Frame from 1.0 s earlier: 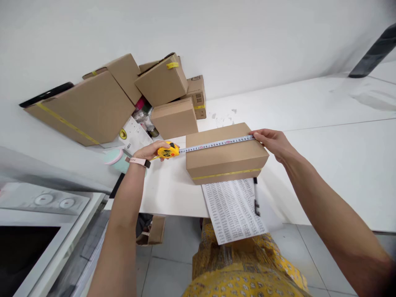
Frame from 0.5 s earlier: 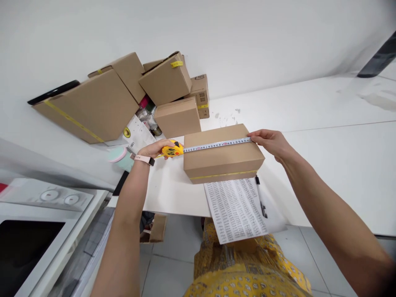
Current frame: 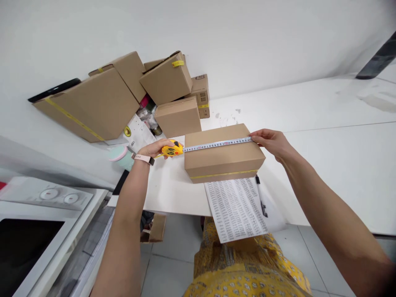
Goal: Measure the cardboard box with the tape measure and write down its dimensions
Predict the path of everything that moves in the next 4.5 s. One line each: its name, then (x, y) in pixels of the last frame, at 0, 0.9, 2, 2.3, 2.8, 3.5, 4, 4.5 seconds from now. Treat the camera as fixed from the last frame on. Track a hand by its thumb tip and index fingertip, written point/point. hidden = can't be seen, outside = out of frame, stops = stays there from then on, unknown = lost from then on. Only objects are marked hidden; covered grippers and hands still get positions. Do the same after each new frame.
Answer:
yellow tape measure: (173, 149) (253, 203) (240, 202) (238, 203) (186, 190) (200, 192) (250, 222) (248, 201)
left hand: (175, 146)/(183, 148) (259, 191)/(251, 188) (244, 189)/(242, 190) (238, 190)/(238, 190) (187, 184)/(183, 178) (195, 180)/(199, 175) (256, 207)/(246, 203) (249, 184)/(245, 176)
right hand: (251, 138)/(251, 138) (218, 126)/(220, 121) (218, 130)/(219, 131) (217, 127)/(220, 129) (262, 155)/(260, 156) (249, 131)/(249, 124) (229, 123)/(225, 127) (226, 130)/(226, 133)

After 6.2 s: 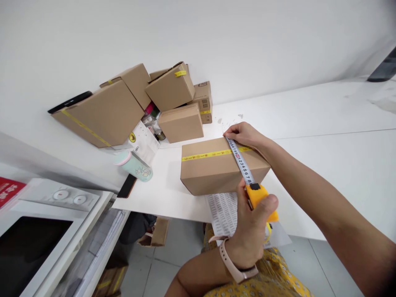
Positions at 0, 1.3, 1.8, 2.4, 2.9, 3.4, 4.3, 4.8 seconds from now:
yellow tape measure: (262, 203) (258, 235) (232, 202) (227, 203) stops
black and clear pen: (264, 210) (264, 210) (268, 205) (307, 219) (288, 204) (290, 208) stops
left hand: (275, 195)/(257, 181) (278, 270)/(238, 189) (234, 212)/(240, 196) (279, 254)/(263, 217) (258, 232)/(260, 217) stops
right hand: (224, 137)/(225, 139) (267, 213)/(255, 210) (267, 199)/(261, 193) (294, 199)/(282, 204) (259, 202)/(260, 203) (258, 203)/(268, 210) stops

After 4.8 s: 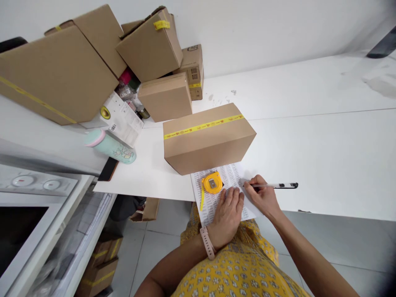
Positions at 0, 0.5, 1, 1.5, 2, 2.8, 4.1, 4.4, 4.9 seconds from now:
yellow tape measure: (212, 183) (212, 183) (212, 183) (212, 183) (212, 183) (212, 183) (216, 182) (214, 182) (212, 203)
black and clear pen: (270, 186) (271, 185) (274, 184) (274, 184) (272, 184) (272, 184) (264, 188) (258, 188) (258, 188)
left hand: (238, 209)/(241, 194) (239, 209)/(242, 194) (238, 211)/(245, 195) (238, 211)/(245, 195) (238, 211)/(245, 195) (239, 211)/(245, 196) (224, 194)/(222, 183) (220, 191)/(212, 172) (218, 221)/(212, 183)
right hand: (243, 182)/(250, 188) (244, 183)/(250, 188) (246, 181)/(252, 187) (245, 181)/(252, 187) (245, 181)/(252, 187) (244, 180)/(253, 188) (264, 176)/(254, 170) (268, 177)/(254, 167) (230, 195)/(230, 196)

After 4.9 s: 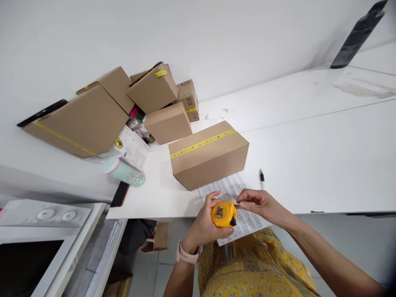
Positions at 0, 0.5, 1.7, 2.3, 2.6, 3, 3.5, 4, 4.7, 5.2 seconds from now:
cardboard box with yellow tape stripe: (209, 155) (209, 155) (215, 160) stops
yellow tape measure: (224, 214) (181, 200) (169, 169) (166, 172) (165, 172) (165, 172) (165, 170) (164, 170) (157, 172) (165, 194)
left hand: (232, 232)/(220, 194) (189, 208)/(180, 184) (170, 163)/(176, 168) (165, 170)/(177, 170) (165, 169)/(176, 170) (166, 168)/(176, 170) (165, 164)/(172, 169) (165, 164)/(169, 171) (157, 168)/(167, 172) (163, 194)/(179, 181)
right hand: (239, 202)/(239, 205) (250, 166)/(253, 166) (235, 136)/(242, 141) (234, 137)/(241, 142) (234, 137)/(241, 143) (233, 137)/(241, 142) (234, 138)/(242, 143) (233, 138)/(242, 143) (234, 138)/(243, 145) (236, 118)/(245, 124)

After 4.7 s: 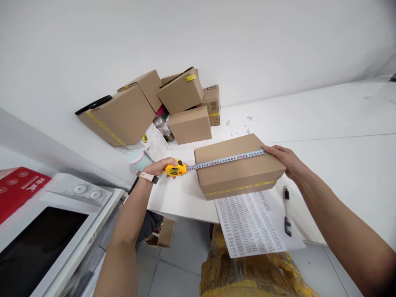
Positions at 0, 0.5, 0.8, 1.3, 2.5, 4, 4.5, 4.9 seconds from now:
cardboard box with yellow tape stripe: (238, 167) (232, 175) stops
yellow tape measure: (176, 169) (183, 191) (263, 224) (275, 215) (202, 220) (244, 250) (258, 251) (259, 250)
left hand: (178, 165)/(186, 170) (186, 190)/(200, 181) (269, 215)/(261, 208) (281, 198)/(271, 197) (203, 217)/(197, 200) (238, 231)/(242, 216) (259, 240)/(250, 204) (265, 240)/(255, 206)
right hand: (260, 146)/(270, 155) (268, 126)/(278, 134) (230, 129)/(239, 133) (226, 140)/(233, 141) (294, 142)/(286, 150) (226, 144)/(227, 148) stops

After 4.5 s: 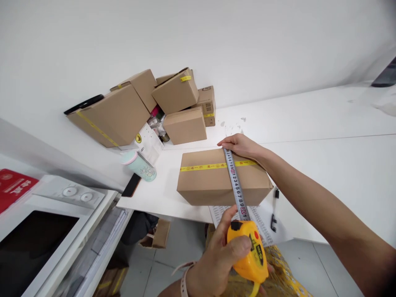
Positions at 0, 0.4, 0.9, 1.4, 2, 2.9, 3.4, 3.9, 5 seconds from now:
cardboard box with yellow tape stripe: (223, 177) (223, 177) (223, 177) (223, 177) (212, 159) (211, 151) stops
yellow tape measure: (247, 250) (248, 249) (240, 228) (239, 223) (228, 192) (219, 187) stops
black and clear pen: (275, 210) (275, 210) (275, 210) (275, 210) (275, 207) (301, 206) (286, 211) (283, 213) (282, 208)
left hand: (246, 240)/(241, 205) (251, 240)/(244, 207) (248, 227)/(238, 197) (254, 241)/(241, 204) (231, 199)/(230, 180) (243, 212)/(244, 196) (243, 237)/(257, 219) (250, 233)/(257, 219) (252, 234)/(257, 219)
right hand: (221, 146)/(218, 149) (221, 146)/(218, 149) (225, 137)/(221, 137) (283, 195)/(285, 197) (282, 204)/(273, 199) (281, 194)/(282, 197) (257, 200)/(260, 201) (255, 203)/(259, 204) (253, 205)/(261, 213)

